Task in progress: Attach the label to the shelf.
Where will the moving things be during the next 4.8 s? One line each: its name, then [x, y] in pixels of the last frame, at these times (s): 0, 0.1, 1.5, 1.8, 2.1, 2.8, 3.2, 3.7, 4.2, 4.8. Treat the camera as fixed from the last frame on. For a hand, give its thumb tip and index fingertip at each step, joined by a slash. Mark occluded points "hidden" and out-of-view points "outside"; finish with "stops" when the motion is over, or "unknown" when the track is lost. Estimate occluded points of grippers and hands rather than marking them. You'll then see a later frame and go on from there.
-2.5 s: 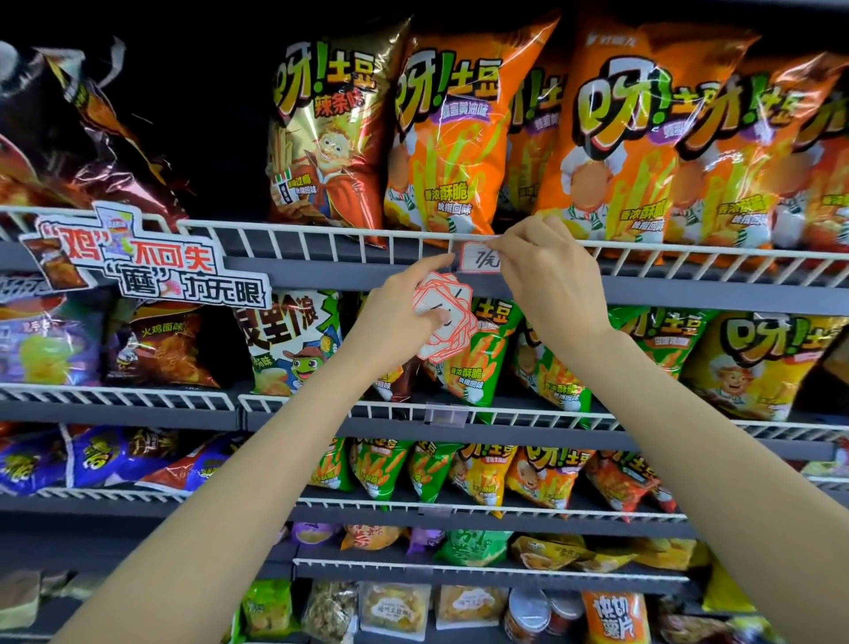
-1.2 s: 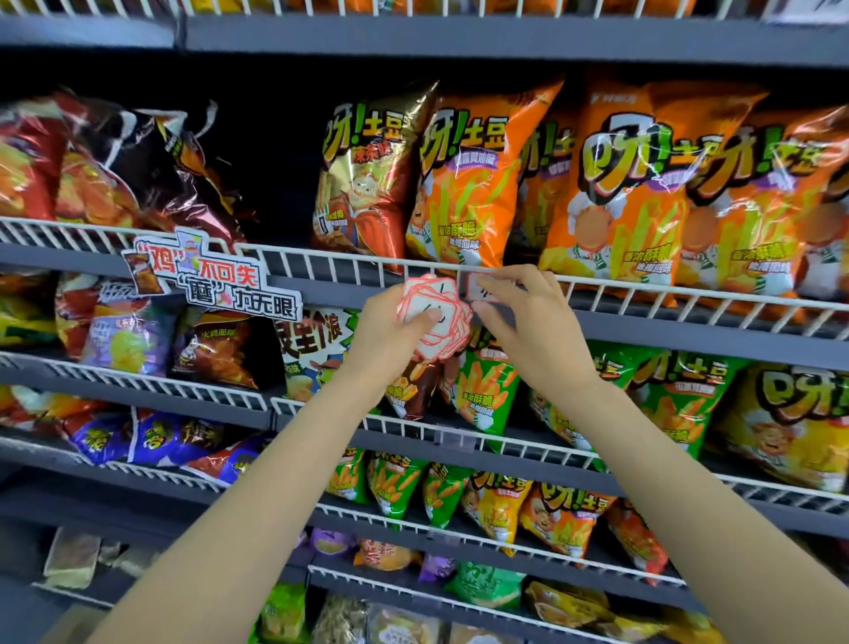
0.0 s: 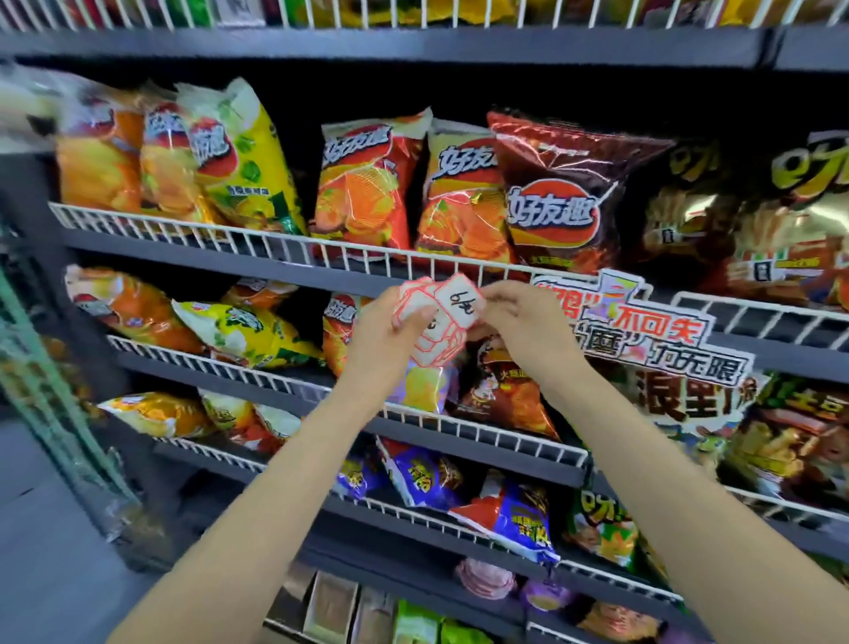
stack of red-bordered price labels: [430, 323] [405, 314] [267, 288] [252, 302] [255, 302] [253, 300] [256, 295] [254, 290] [265, 354] [280, 395]
price label marked 6: [460, 301] [441, 295] [332, 237] [337, 256] [331, 258] [337, 263] [337, 261] [328, 259] stops
price label marked 6: hidden hidden hidden hidden hidden hidden hidden hidden [264, 353] [293, 389]
left hand: [428, 307]/[433, 285] [398, 297]/[403, 283] [263, 272]/[268, 238] [257, 291]/[261, 244] [259, 289]/[264, 243] [255, 285]/[262, 239] [257, 279]/[264, 232] [253, 277]/[258, 267] [268, 341]/[275, 336] [283, 382]/[289, 378]
right hand: [478, 299]/[466, 306] [451, 295]/[443, 305] [284, 221]/[287, 229] [289, 234]/[297, 234] [280, 235]/[291, 238] [305, 257]/[297, 245] [299, 265]/[295, 249] [286, 264]/[293, 250] [264, 349]/[268, 357] [297, 390]/[300, 389]

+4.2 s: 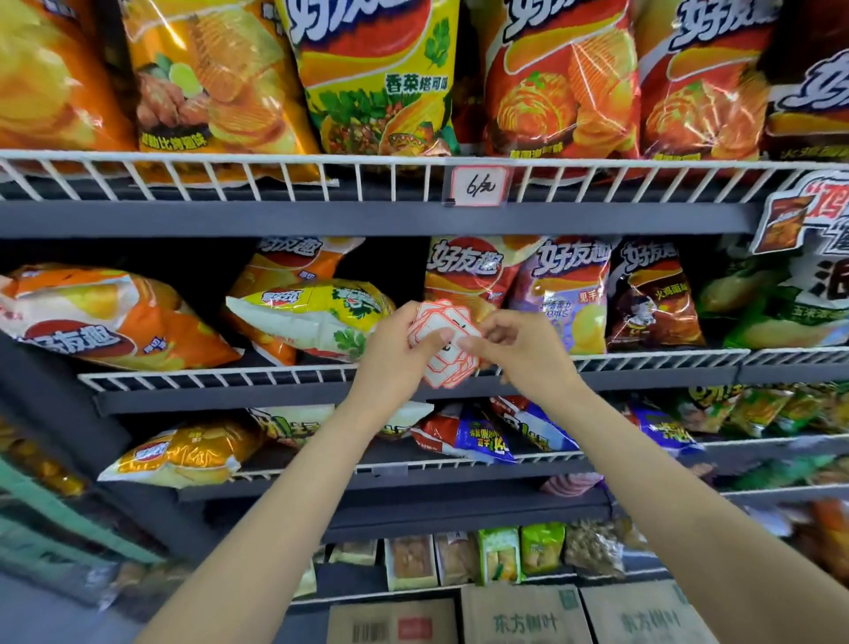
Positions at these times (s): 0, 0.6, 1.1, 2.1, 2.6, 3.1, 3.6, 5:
stack of red-bordered price labels: [444, 343] [448, 388] [440, 410] [425, 430] [425, 429] [426, 430] [425, 425] [597, 416]
price label marked 6: [450, 343] [467, 377] [480, 366] [452, 370] [448, 376] [447, 377] [445, 375] [484, 385]
price label marked 7: hidden hidden [452, 399] [432, 425] [433, 423] [434, 424] [434, 421] [617, 403]
left hand: [449, 325]/[443, 316] [450, 371]/[448, 364] [437, 395]/[427, 382] [413, 419]/[425, 381] [416, 417]/[425, 378] [420, 414]/[424, 373] [419, 410]/[425, 369] [608, 398]/[593, 383]
right hand: [455, 337]/[468, 347] [476, 376]/[482, 374] [494, 362]/[486, 366] [463, 358]/[458, 355] [474, 387]/[466, 381] [481, 399]/[467, 380] [482, 412]/[462, 382] [623, 399]/[633, 414]

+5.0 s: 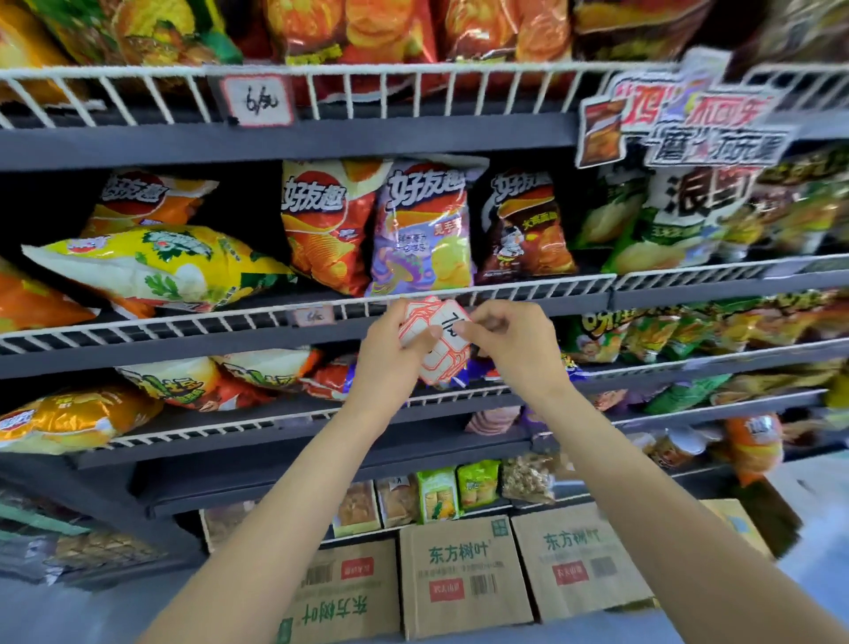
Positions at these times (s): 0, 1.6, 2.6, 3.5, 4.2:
stack of red-bordered price labels: [432, 340] [794, 299] [794, 312] stops
price label marked 7: [451, 325] [791, 268] [801, 255] [788, 268] [788, 271]
left hand: [440, 321]/[433, 309] [801, 286]/[775, 266] [796, 302]/[780, 271] stops
right hand: [455, 321]/[464, 335] [827, 269]/[793, 254] [821, 245]/[803, 245] [817, 280]/[812, 271] [831, 288]/[811, 274]

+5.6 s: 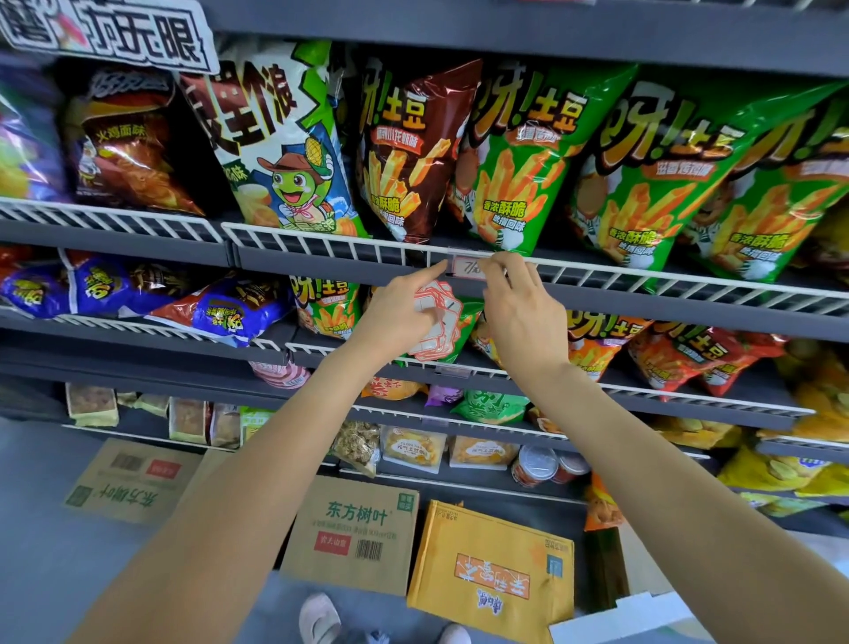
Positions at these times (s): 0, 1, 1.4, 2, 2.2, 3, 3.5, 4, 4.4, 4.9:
stack of red-bordered price labels: [436, 321] [450, 309] [445, 312] [678, 359] outside outside outside outside outside outside
left hand: [439, 304]/[446, 253] [444, 296]/[463, 235] [442, 300]/[468, 237] [698, 342]/[701, 339] outside outside outside outside outside outside
right hand: [504, 319]/[491, 277] [519, 318]/[499, 271] [501, 299]/[493, 252] [688, 363]/[725, 378] outside outside outside outside outside outside

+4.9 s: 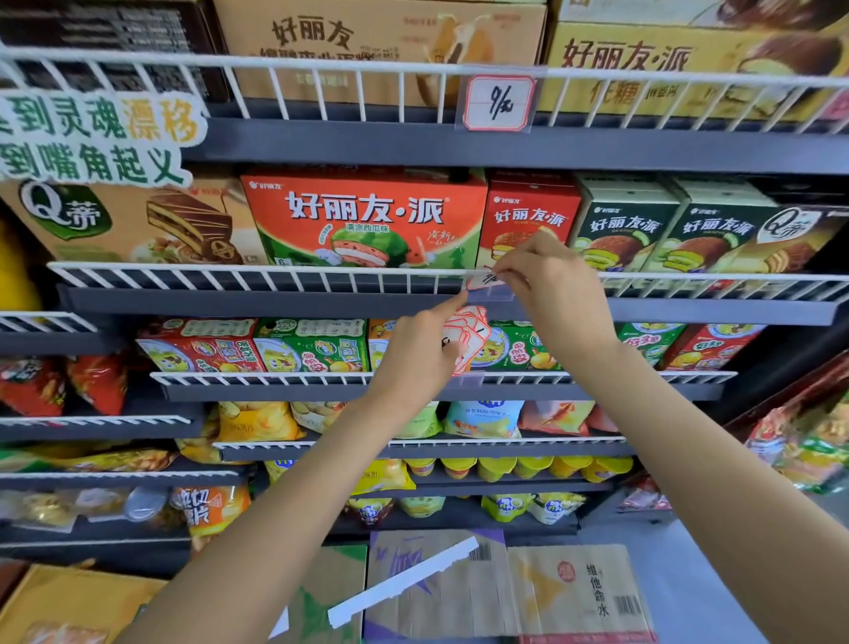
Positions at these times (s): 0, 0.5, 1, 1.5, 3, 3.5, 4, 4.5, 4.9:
stack of red-bordered price labels: [466, 339] [464, 338] [464, 335] [466, 314] [457, 365] [439, 392] [442, 410] [458, 408] [453, 421]
price label marked 8: hidden hidden hidden hidden [457, 371] [457, 397] [503, 392] [488, 378] [475, 374]
price label marked 7: hidden hidden hidden hidden hidden hidden [453, 417] [465, 419] [457, 435]
left hand: [453, 335]/[466, 279] [461, 334]/[466, 277] [465, 333]/[465, 277] [444, 316]/[474, 248] [482, 378]/[469, 352] [444, 385]/[447, 377] [440, 403]/[446, 401] [462, 405]/[451, 380] [451, 414]/[445, 382]
right hand: [511, 275]/[500, 271] [549, 316]/[520, 292] [524, 309]/[506, 287] [523, 312]/[506, 288] [456, 360]/[482, 370] [459, 381]/[465, 380] [513, 387]/[504, 388] [509, 377]/[503, 390] [495, 366]/[488, 367]

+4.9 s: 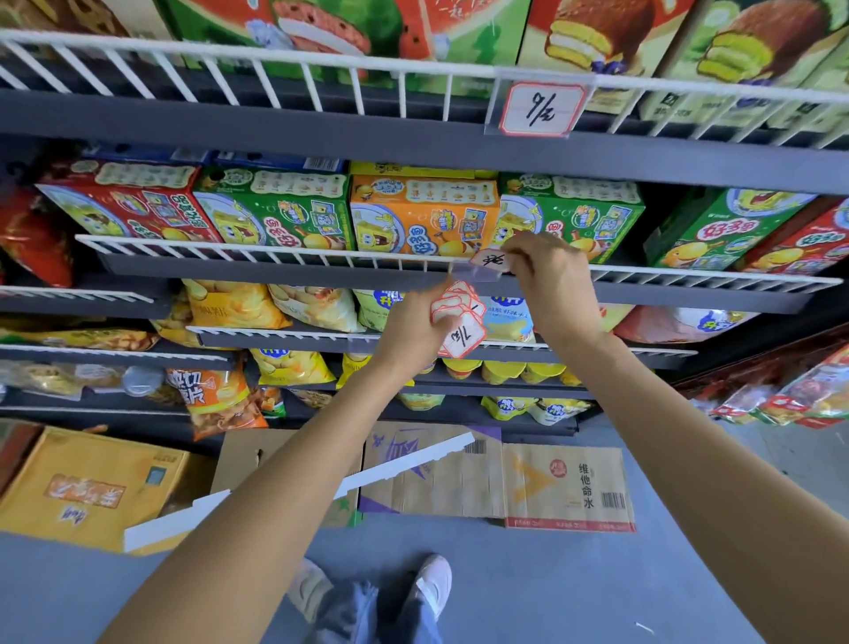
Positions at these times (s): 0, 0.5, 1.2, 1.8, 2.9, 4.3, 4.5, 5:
stack of red-bordered price labels: [459, 319] [446, 323] [445, 321] [445, 320] [406, 274] outside outside outside
price label marked 8: [492, 260] [475, 272] [471, 270] [470, 272] hidden hidden hidden hidden
price label marked 7: [462, 336] [444, 336] [443, 335] [445, 334] [428, 290] outside outside outside
left hand: [456, 309]/[452, 270] [436, 314]/[448, 272] [438, 312]/[453, 266] [444, 308]/[451, 264] [416, 270]/[415, 256] outside outside outside
right hand: [521, 250]/[510, 253] [513, 284]/[502, 277] [513, 311]/[500, 275] [512, 334]/[496, 264] [429, 285]/[446, 292] outside outside outside

